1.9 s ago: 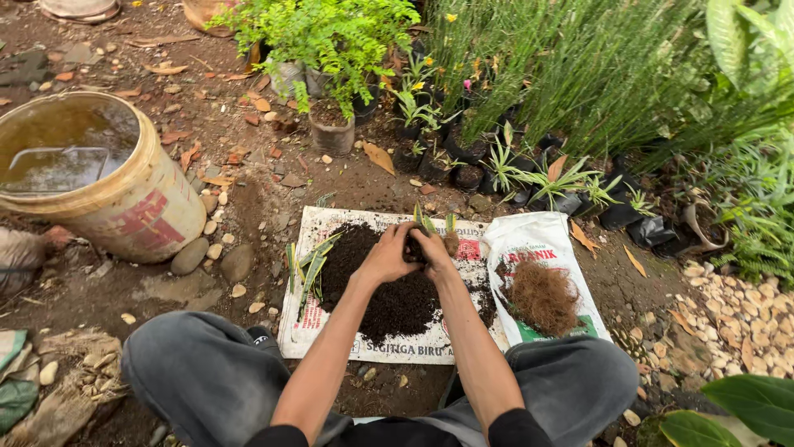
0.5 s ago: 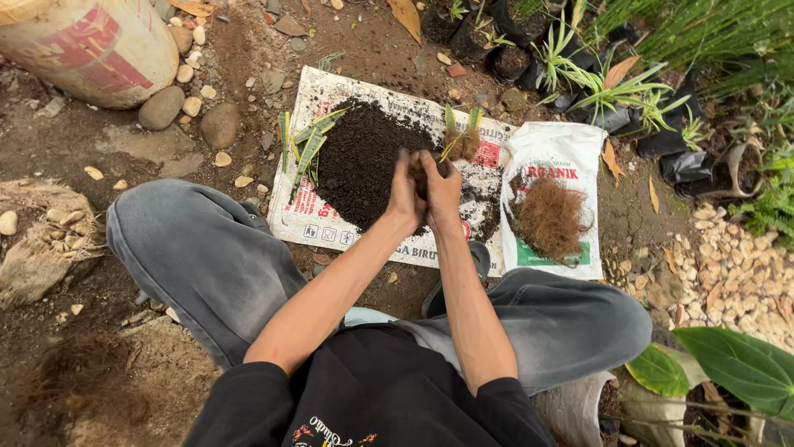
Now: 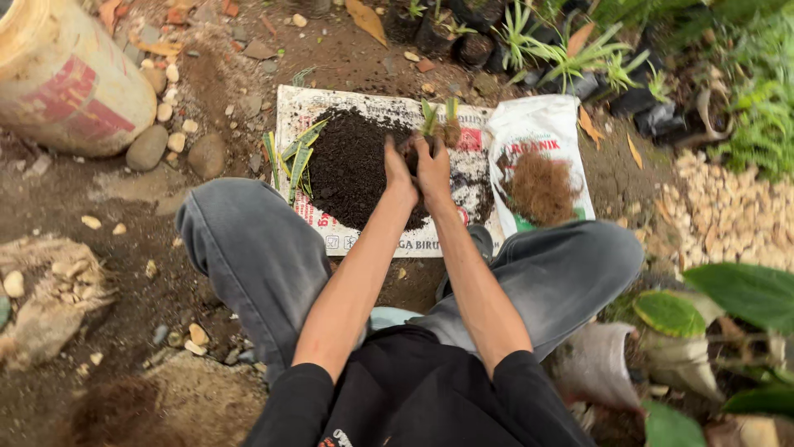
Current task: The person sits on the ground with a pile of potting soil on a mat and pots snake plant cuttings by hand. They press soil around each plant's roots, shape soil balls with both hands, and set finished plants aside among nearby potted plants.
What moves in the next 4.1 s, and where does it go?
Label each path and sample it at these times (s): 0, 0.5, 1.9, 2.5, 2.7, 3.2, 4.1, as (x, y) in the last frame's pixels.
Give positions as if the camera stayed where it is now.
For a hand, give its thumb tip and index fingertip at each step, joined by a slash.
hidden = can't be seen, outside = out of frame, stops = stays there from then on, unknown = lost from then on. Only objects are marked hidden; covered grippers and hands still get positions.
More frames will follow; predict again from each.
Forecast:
snake plant cutting with dark soil ball: (417, 149) (413, 140) (383, 128) (405, 129) (400, 132) (400, 134) (407, 136)
left hand: (388, 135)/(421, 135) (379, 125)/(413, 117) (353, 124)/(381, 120) (380, 127)/(400, 118) (377, 127)/(398, 121) (378, 139)/(386, 129) (377, 133)/(403, 128)
right hand: (414, 135)/(414, 136) (402, 118)/(405, 121) (376, 116)/(374, 120) (394, 127)/(397, 128) (392, 123)/(395, 121) (389, 129)/(390, 129) (396, 127)/(398, 133)

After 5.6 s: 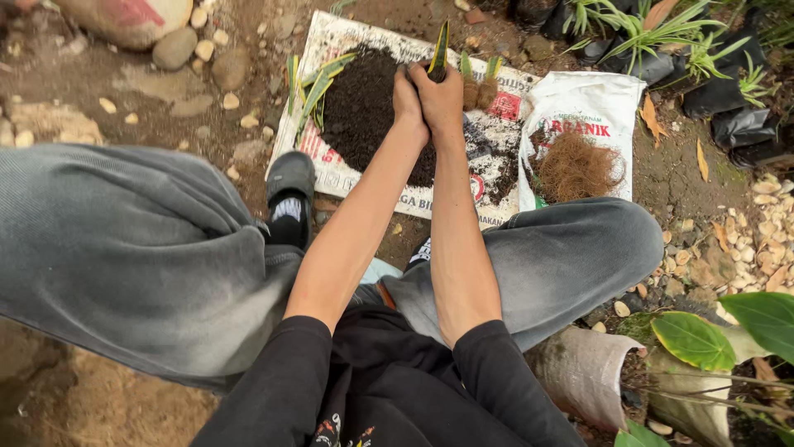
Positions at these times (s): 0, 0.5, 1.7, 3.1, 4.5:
snake plant cutting with dark soil ball: (431, 73) (450, 86) (470, 70) (467, 67) (387, 57)
left hand: (403, 58)/(435, 55) (423, 57)/(459, 61) (453, 48)/(474, 62) (432, 45)/(463, 55) (404, 39)/(409, 55)
right hand: (411, 61)/(415, 67) (434, 67)/(437, 76) (477, 44)/(480, 52) (477, 37)/(473, 48) (452, 82)/(467, 63)

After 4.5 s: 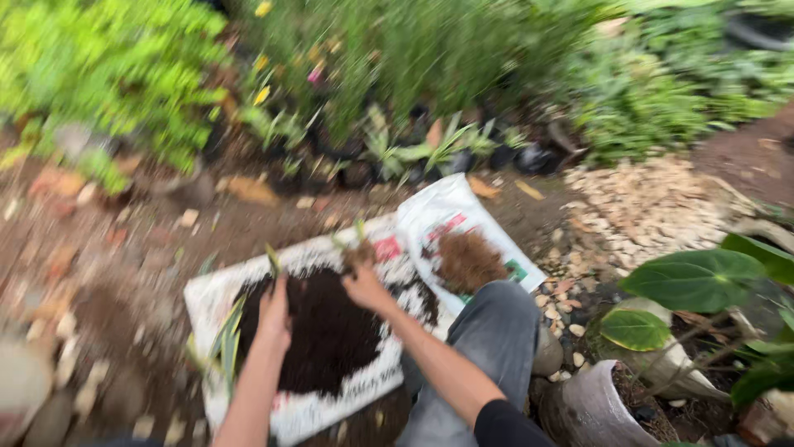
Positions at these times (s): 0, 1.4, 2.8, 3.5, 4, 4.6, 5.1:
snake plant cutting with dark soil ball: (278, 293) (293, 293) (357, 266) (355, 269) (350, 269) (289, 286) (294, 291)
left hand: (284, 273)/(295, 277) (272, 280)/(292, 274) (339, 250)/(359, 246) (347, 257)/(348, 250) (337, 253)/(347, 252) (291, 265)/(292, 273) (295, 276)/(303, 287)
right hand: (342, 277)/(343, 254) (337, 283)/(338, 276) (360, 260)/(356, 248) (358, 257)/(354, 244) (356, 255)/(344, 240) (373, 274)/(371, 258) (332, 279)/(327, 289)

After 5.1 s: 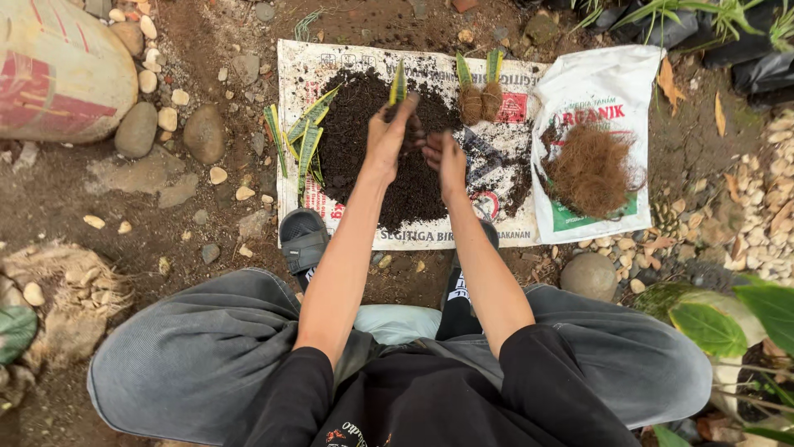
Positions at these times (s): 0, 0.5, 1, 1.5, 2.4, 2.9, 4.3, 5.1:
snake plant cutting with dark soil ball: (401, 118) (451, 128) (470, 143) (464, 140) (454, 142) (449, 133) (435, 137) (445, 137)
left hand: (410, 102)/(412, 118) (445, 107)/(427, 81) (482, 153)/(481, 115) (475, 148)/(468, 109) (456, 136)/(420, 92) (402, 112)/(396, 84) (368, 111)/(397, 87) (376, 111)/(409, 88)
right hand: (445, 123)/(429, 127) (461, 106)/(437, 89) (492, 106)/(451, 95) (486, 103)/(447, 98) (453, 111)/(443, 91) (475, 110)/(434, 104) (446, 115)/(430, 118) (447, 111)/(442, 123)

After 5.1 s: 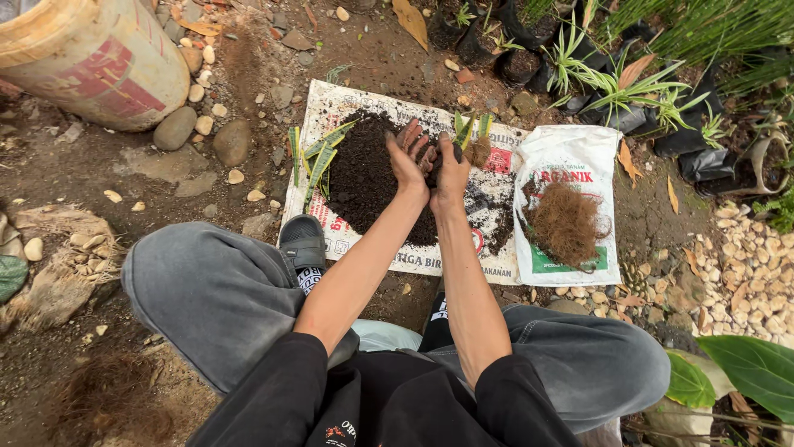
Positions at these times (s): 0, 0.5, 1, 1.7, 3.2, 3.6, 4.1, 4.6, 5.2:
snake plant cutting with dark soil ball: (442, 158) (430, 153) (434, 160) (435, 154) (415, 151) (423, 151) (440, 154) (440, 154) (392, 170)
left hand: (387, 132)/(415, 120) (374, 132)/(405, 114) (389, 138)/(416, 125) (385, 132)/(411, 121) (368, 134)/(391, 120) (401, 129)/(412, 122) (448, 135)/(446, 143) (434, 134)/(432, 141) (399, 150)/(403, 154)
right hand: (445, 136)/(440, 146) (422, 142)/(421, 138) (439, 137)/(434, 131) (434, 133)/(429, 135) (414, 137)/(402, 138) (433, 133)/(414, 143) (466, 129)/(435, 143) (456, 130)/(432, 149) (424, 149)/(412, 138)

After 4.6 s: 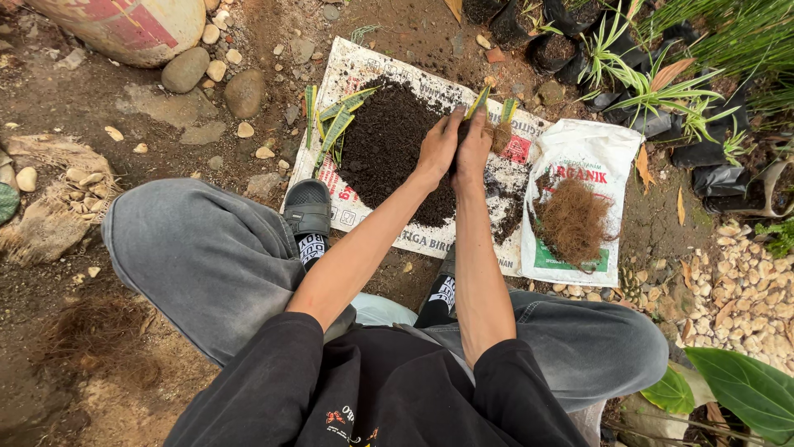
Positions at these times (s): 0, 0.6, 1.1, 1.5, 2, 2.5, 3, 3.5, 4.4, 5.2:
snake plant cutting with dark soil ball: (463, 133) (410, 144) (396, 141) (393, 140) (414, 141) (418, 138) (413, 134) (444, 139) (461, 130) (440, 125)
left hand: (461, 111)/(456, 119) (420, 123)/(423, 129) (406, 119)/(404, 127) (384, 111)/(400, 128) (403, 115)/(418, 127) (413, 108)/(426, 124) (418, 102)/(418, 115) (459, 125)/(456, 128) (415, 98)/(415, 81) (373, 98)/(399, 79)
right hand: (484, 110)/(455, 127) (448, 126)/(435, 113) (413, 183)/(434, 167) (418, 180)/(426, 176) (440, 144)/(440, 137) (431, 152)/(433, 136) (434, 147)/(432, 121) (488, 123)/(463, 118) (472, 105)/(457, 99) (452, 106)/(443, 105)

